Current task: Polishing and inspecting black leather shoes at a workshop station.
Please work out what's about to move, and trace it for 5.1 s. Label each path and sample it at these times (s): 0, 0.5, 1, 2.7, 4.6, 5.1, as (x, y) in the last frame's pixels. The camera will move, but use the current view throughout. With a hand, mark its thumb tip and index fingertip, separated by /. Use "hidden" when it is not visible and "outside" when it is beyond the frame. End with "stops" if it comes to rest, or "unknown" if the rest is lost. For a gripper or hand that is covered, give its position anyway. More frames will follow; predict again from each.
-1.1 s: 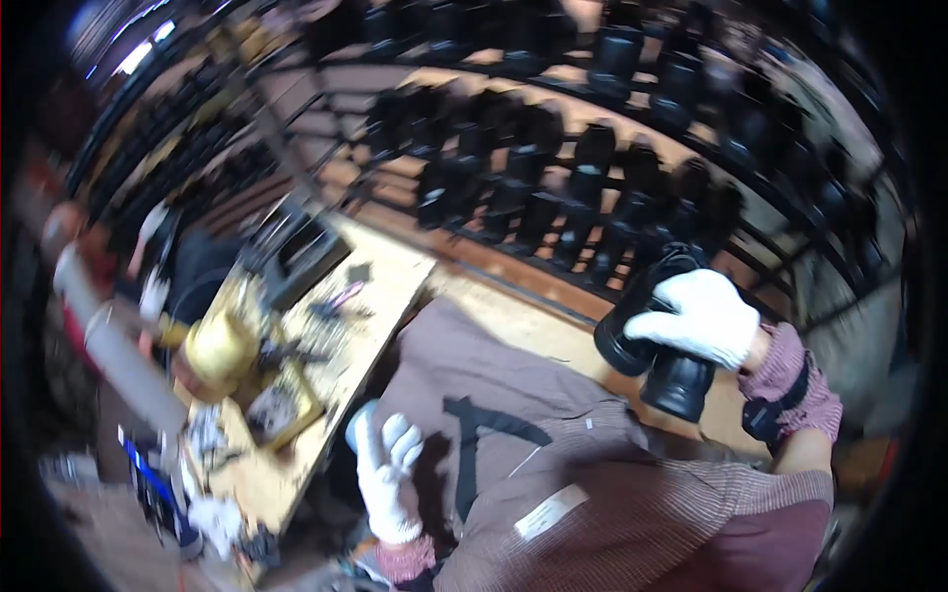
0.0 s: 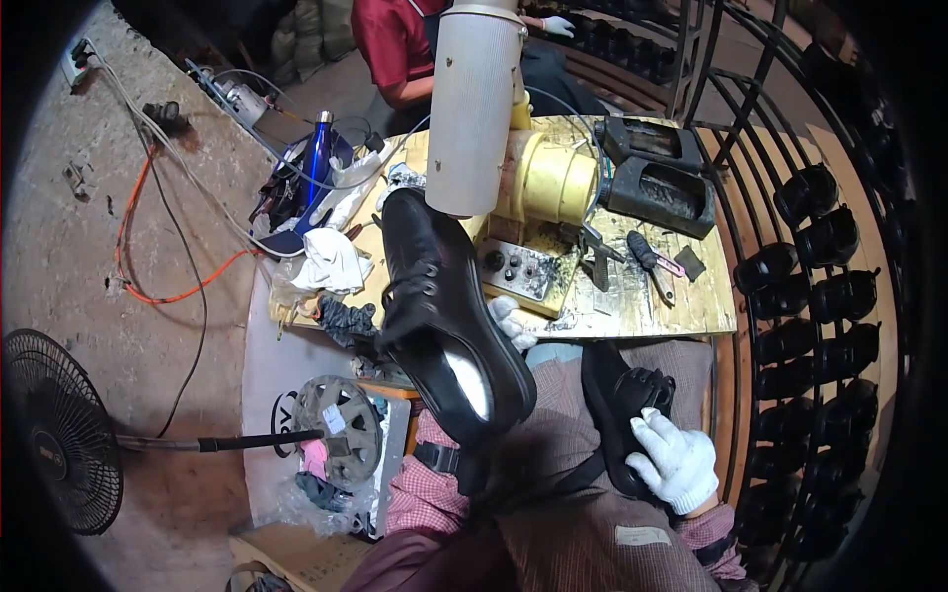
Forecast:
black leather shoe with metal eyelets: (449, 314) (458, 287) (442, 284) (554, 378) (463, 271) (470, 358)
black leather lace-up shoe: (625, 410) (625, 408) (626, 408) (730, 425) (597, 387) (597, 387)
left hand: (428, 319)/(478, 296) (408, 322)/(456, 285) (396, 295)/(431, 272) (538, 365)/(563, 358) (406, 283)/(463, 249) (411, 352)/(474, 344)
right hand: (631, 460)/(639, 423) (633, 454)/(642, 418) (634, 451)/(644, 416) (726, 490)/(740, 458) (635, 459)/(646, 424) (670, 342)/(684, 300)

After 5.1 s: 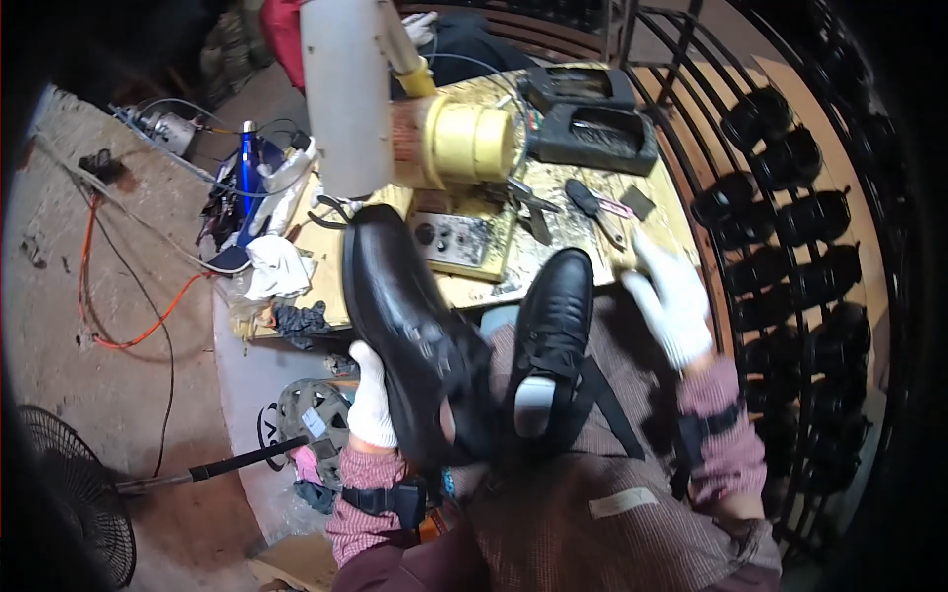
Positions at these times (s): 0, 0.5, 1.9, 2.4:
black leather shoe with metal eyelets: (415, 337) (480, 394) (438, 365) (435, 354)
small black-handled brush: (591, 207) (540, 258) (601, 195) (581, 230)
left hand: (353, 343)/(417, 323) (462, 420)/(495, 370) (426, 386)/(474, 366) (423, 359)/(443, 348)
right hand: (627, 287)/(635, 242) (591, 300)/(580, 254) (618, 230)/(624, 193) (603, 425)/(584, 396)

